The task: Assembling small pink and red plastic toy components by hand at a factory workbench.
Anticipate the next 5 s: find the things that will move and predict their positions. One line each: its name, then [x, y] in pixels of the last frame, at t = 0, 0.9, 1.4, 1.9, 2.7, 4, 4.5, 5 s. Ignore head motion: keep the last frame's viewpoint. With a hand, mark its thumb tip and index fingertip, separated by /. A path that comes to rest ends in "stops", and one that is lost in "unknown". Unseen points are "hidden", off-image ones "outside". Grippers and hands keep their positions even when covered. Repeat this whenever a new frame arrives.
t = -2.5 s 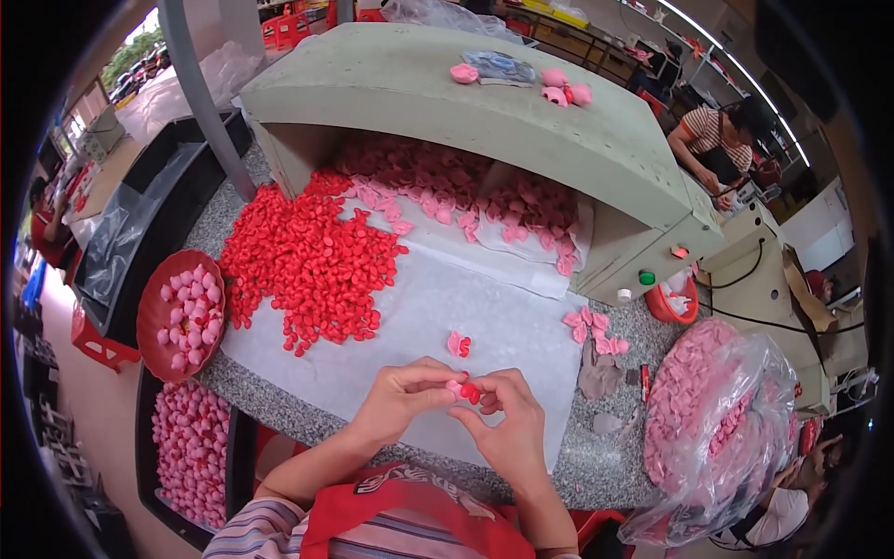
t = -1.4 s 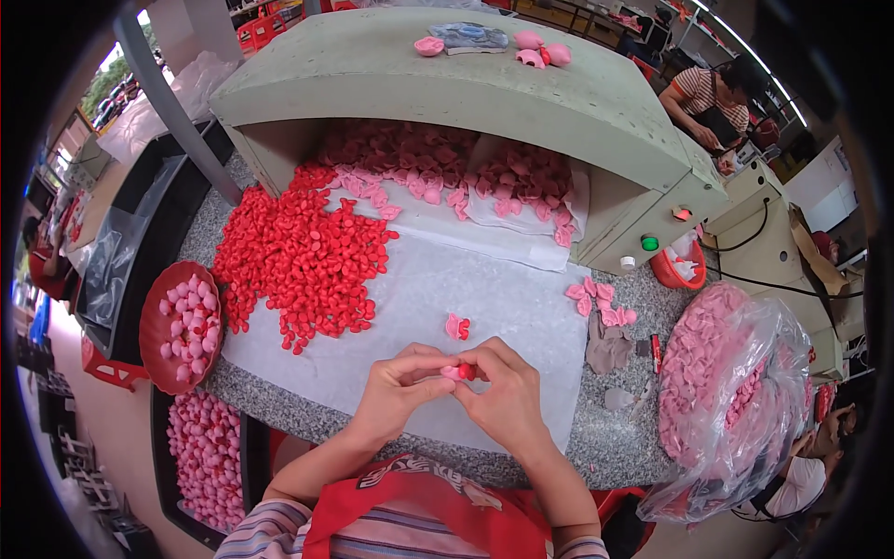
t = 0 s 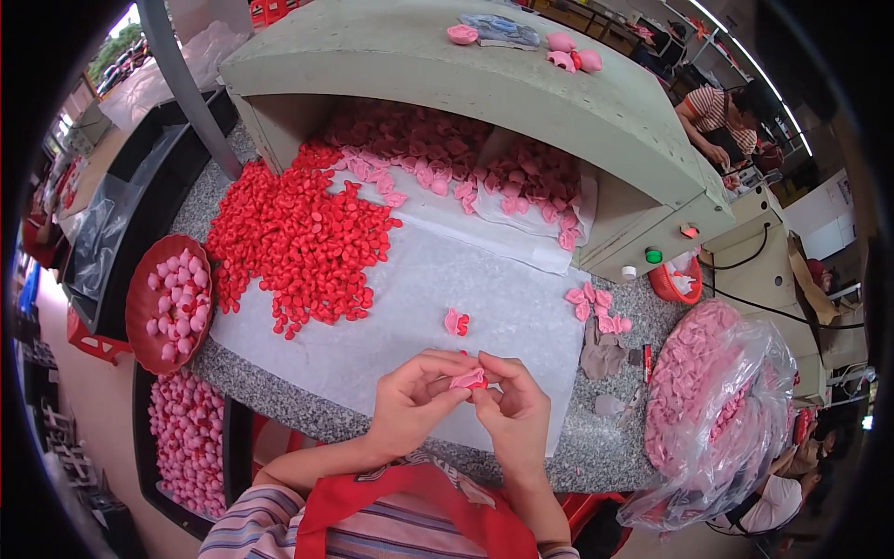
pink plastic toy shell: [467, 377] [475, 383] [450, 363] stops
red plastic toy piece: [478, 384] [487, 384] [461, 363] stops
pink plastic toy shell: hidden hidden hidden hidden [376, 289] [357, 304] [390, 318] [414, 349]
red plastic toy piece: hidden hidden hidden hidden hidden [387, 222] [423, 314] [435, 353]
left hand: [463, 394]/[469, 370] [476, 367]/[480, 358] [390, 208]/[392, 199] [430, 272]/[434, 267] [356, 296]/[358, 265] [333, 311]/[341, 277] [360, 321]/[374, 288] [407, 363]/[405, 330]
right hand: [475, 391]/[481, 352] [486, 382]/[490, 369] [513, 345]/[520, 324] [461, 298]/[468, 272] [409, 280]/[400, 262] [386, 226]/[383, 215] [434, 302]/[422, 296] [434, 367]/[429, 327]

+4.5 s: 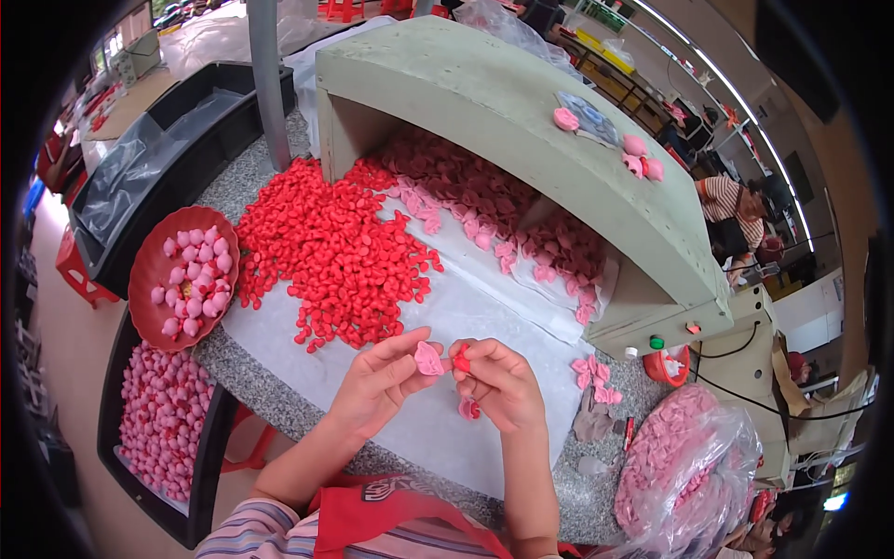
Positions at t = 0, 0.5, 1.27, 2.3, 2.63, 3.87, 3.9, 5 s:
pink plastic toy shell: [429, 359] [452, 394] [488, 394] [484, 395] [461, 391] [451, 378] stops
red plastic toy piece: [461, 362] [472, 403] [500, 398] [502, 409] [472, 391] [460, 378] stops
red plastic toy piece: hidden hidden hidden hidden hidden [444, 271] [452, 276] [486, 381]
left hand: [407, 358]/[423, 329] [447, 406]/[454, 377] [480, 397]/[486, 389] [481, 398]/[487, 391] [451, 382]/[458, 377] [451, 359]/[454, 349] [452, 336]/[456, 326] [461, 378]/[472, 353]
right hand: [479, 355]/[468, 348] [472, 414]/[478, 380] [478, 406]/[491, 380] [479, 397]/[492, 381] [451, 405]/[472, 388] [444, 274]/[455, 260] [452, 279]/[461, 265] [490, 388]/[493, 369]

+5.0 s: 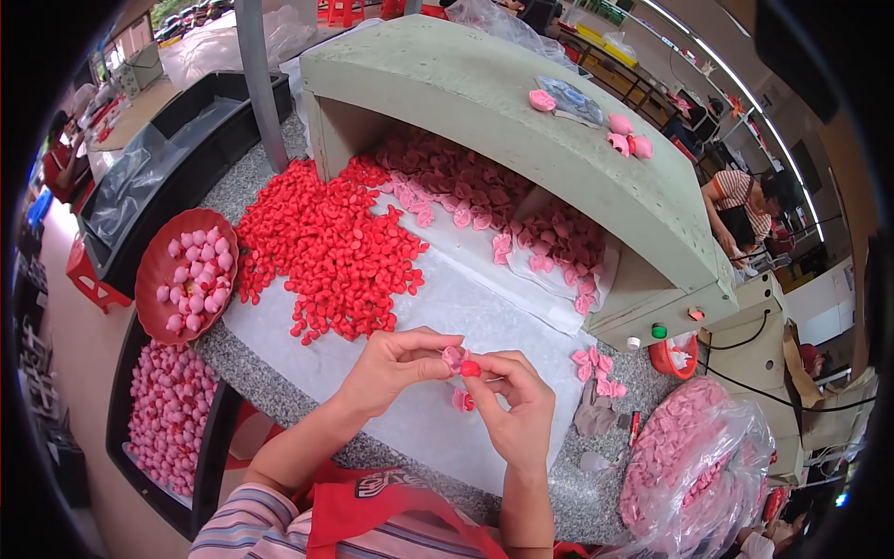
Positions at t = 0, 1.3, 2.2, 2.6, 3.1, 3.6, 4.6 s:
pink plastic toy shell: [454, 356] [465, 378] [463, 388] [429, 335] stops
red plastic toy piece: [471, 369] [475, 385] [474, 397] [439, 336] [443, 343] stops
pink plastic toy shell: hidden hidden hidden hidden hidden [492, 268] [484, 375]
red plastic toy piece: hidden hidden hidden [418, 287] [511, 298] [510, 342] [499, 386]
left hand: [446, 367]/[458, 341] [459, 380]/[463, 371] [459, 385]/[461, 379] [429, 342]/[430, 334] [477, 253]/[483, 247] [488, 255]/[486, 256] [481, 390]/[477, 361]
right hand: [474, 376]/[476, 356] [455, 400]/[472, 382] [454, 394]/[478, 393] [427, 284]/[445, 273] [519, 295]/[513, 286] [505, 348]/[509, 331] [475, 394]/[488, 377]

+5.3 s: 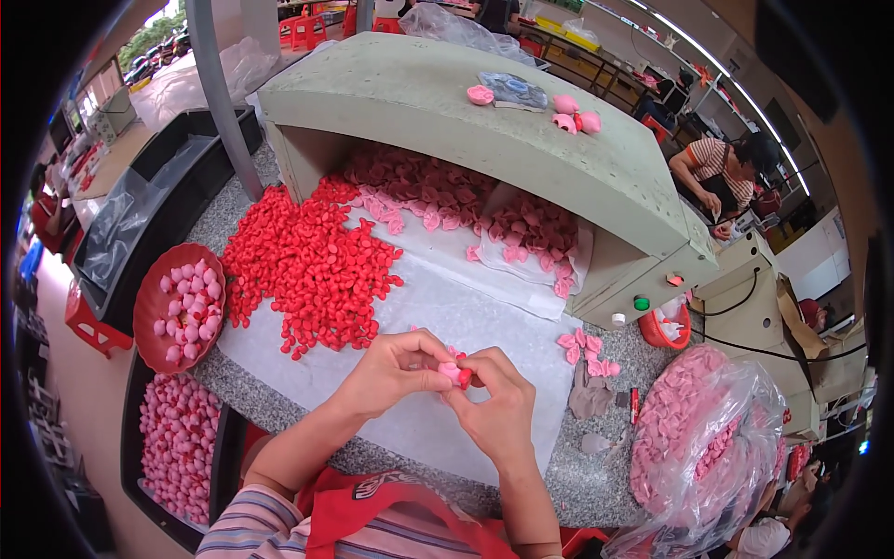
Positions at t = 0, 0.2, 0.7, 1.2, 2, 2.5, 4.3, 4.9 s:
pink plastic toy shell: [450, 373] [451, 371] [425, 351] [420, 309] [435, 316] stops
red plastic toy piece: [464, 377] [466, 378] [436, 356] [430, 306] [442, 310] stops
pink plastic toy shell: hidden hidden hidden hidden [438, 273] [446, 358] [442, 384] [440, 392]
red plastic toy piece: hidden hidden hidden [441, 280] [504, 365] [468, 362] [458, 388] [455, 394]
left hand: [449, 384]/[451, 366] [453, 381]/[452, 364] [421, 362]/[421, 347] [421, 319]/[420, 309] [431, 268]/[432, 258] [435, 358]/[448, 338] [437, 388]/[441, 366] [438, 395]/[442, 380]
right hand: [447, 380]/[462, 365] [452, 378]/[464, 369] [429, 365]/[439, 345] [435, 287]/[438, 275] [505, 367]/[504, 348] [461, 371]/[469, 348] [456, 398]/[462, 379] [437, 400]/[457, 384]

